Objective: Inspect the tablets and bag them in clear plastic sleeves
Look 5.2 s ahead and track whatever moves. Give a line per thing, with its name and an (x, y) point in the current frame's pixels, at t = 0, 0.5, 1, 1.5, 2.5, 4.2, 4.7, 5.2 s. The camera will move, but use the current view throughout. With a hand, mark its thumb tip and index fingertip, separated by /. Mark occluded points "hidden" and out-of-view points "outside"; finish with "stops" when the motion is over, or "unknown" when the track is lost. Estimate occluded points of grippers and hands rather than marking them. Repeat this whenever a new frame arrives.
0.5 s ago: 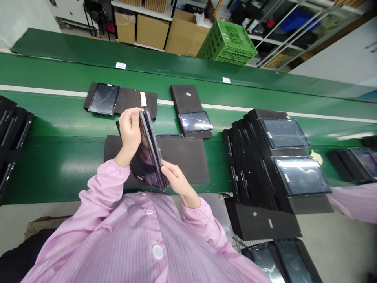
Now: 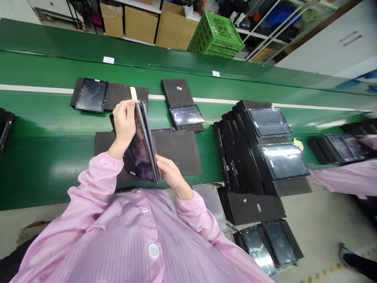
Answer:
grey tablet with clear film: (150, 141) (148, 135) (142, 140) (142, 147) (131, 162) (158, 164) (143, 164) (122, 146)
grey tablet with clear film: (139, 145) (136, 139) (133, 142) (132, 149) (124, 163) (145, 164) (134, 164) hidden
left hand: (130, 102)/(137, 105) (125, 98)/(131, 103) (116, 100)/(127, 103) (119, 105)/(132, 108) (130, 155)/(135, 115) (143, 154)/(139, 130) (128, 149)/(132, 128) (93, 148)/(116, 150)
right hand: (155, 161)/(146, 155) (154, 157)/(145, 153) (146, 159)/(140, 154) (145, 157)/(141, 141) (130, 145)/(132, 118) unknown

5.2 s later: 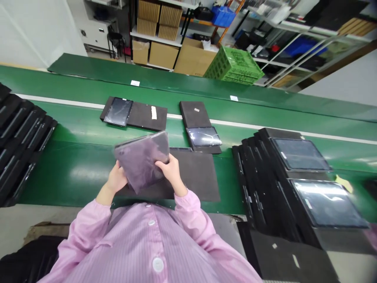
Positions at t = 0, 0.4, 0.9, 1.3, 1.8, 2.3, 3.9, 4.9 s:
grey tablet with clear film: (143, 160) (154, 162) (155, 159) (154, 159) (153, 160) (192, 168) stops
grey tablet with clear film: hidden hidden hidden hidden hidden (147, 163) hidden (168, 170)
left hand: (121, 159)/(138, 163) (145, 176)/(143, 164) (145, 177)/(143, 164) (145, 178)/(142, 167) (144, 175)/(141, 164) (142, 169)/(139, 166) unknown
right hand: (153, 160)/(157, 158) (169, 161)/(170, 160) (118, 212)/(116, 217) (130, 202)/(130, 204) (170, 168)/(171, 167) (207, 181)/(208, 182) (120, 214)/(120, 219) (171, 173)/(166, 163)

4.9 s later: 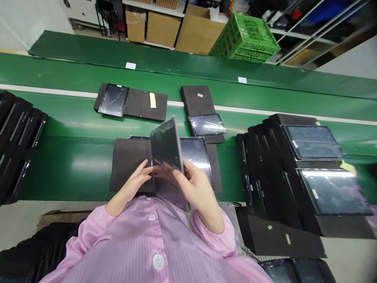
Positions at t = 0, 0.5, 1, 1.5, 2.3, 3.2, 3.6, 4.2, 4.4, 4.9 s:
grey tablet with clear film: (197, 157) (197, 157) (199, 167) outside (366, 207) hidden hidden hidden hidden hidden
grey tablet with clear film: (168, 164) (141, 165) (140, 164) (305, 131) (329, 139) stops
black foam tray: (166, 167) (166, 167) (166, 166) (374, 171) (358, 172) (330, 162) stops
left hand: (148, 175)/(149, 162) (133, 165)/(128, 159) unknown
right hand: (172, 171)/(166, 159) (196, 163)/(196, 156) (215, 170)/(223, 171) outside outside/(355, 235) (148, 142)/(147, 139) (157, 146)/(155, 141) (163, 162)/(158, 170) (151, 164)/(153, 165) (141, 209)/(140, 214)

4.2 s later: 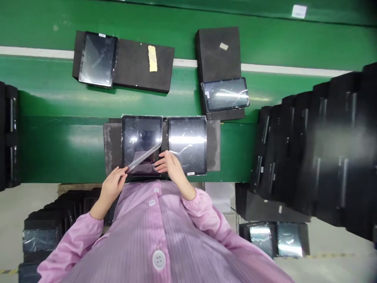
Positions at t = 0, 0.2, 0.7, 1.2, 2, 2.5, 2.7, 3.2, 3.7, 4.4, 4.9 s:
left hand: (125, 175)/(127, 175) (130, 182)/(131, 174) (130, 189)/(134, 176) (132, 187)/(135, 176) (132, 185)/(131, 175) (162, 172)/(161, 160) (176, 176)/(180, 166) (175, 172)/(173, 171) (167, 177)/(166, 179) (180, 184)/(182, 178) (175, 183)/(183, 177)
right hand: (163, 148)/(158, 155) (149, 150)/(151, 150) (139, 200)/(137, 205) (158, 180)/(159, 184) (140, 185)/(135, 187) (199, 132)/(202, 122) (206, 126)/(207, 118) (222, 155)/(216, 152) (201, 172)/(195, 169) (191, 163)/(202, 143) (216, 172)/(210, 174)

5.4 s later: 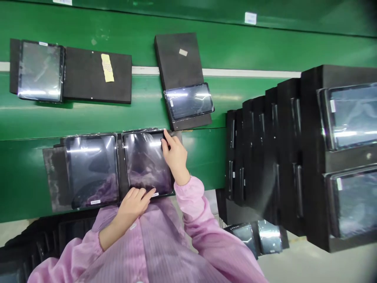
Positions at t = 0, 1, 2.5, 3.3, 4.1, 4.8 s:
black-screened tablet with clear film: (92, 171) (92, 171) (93, 170) outside outside (69, 279)
black-screened tablet with clear film: (148, 164) (148, 164) hidden (47, 257) (78, 270) (100, 245)
left hand: (148, 196)/(153, 188) (137, 212)/(147, 200) (81, 171)/(84, 165) outside/(41, 197) outside/(85, 193) (29, 214)/(106, 182)
right hand: (164, 139)/(165, 130) (180, 179)/(180, 181) (113, 170)/(126, 156) outside/(58, 248) (101, 268)/(74, 279) (110, 265)/(99, 254)

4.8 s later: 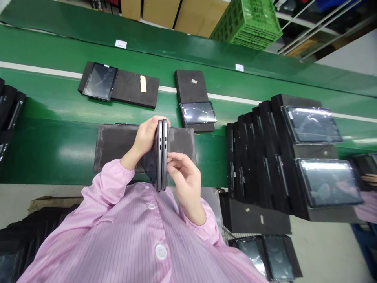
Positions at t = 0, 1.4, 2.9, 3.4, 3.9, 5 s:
black-screened tablet with clear film: (158, 156) (170, 154) (142, 142) (140, 143) (145, 146) (153, 151)
black-screened tablet with clear film: (164, 155) (190, 154) (148, 139) (145, 141) (150, 145) (165, 149)
left hand: (156, 116)/(169, 126) (184, 121)/(187, 125) (126, 100)/(136, 103) (127, 105)/(137, 108) (136, 109)/(146, 110) (157, 120)/(163, 118)
right hand: (169, 166)/(165, 156) (190, 164)/(184, 158) (144, 178)/(147, 152) (140, 179)/(145, 152) (149, 172)/(150, 156) (153, 162)/(157, 154)

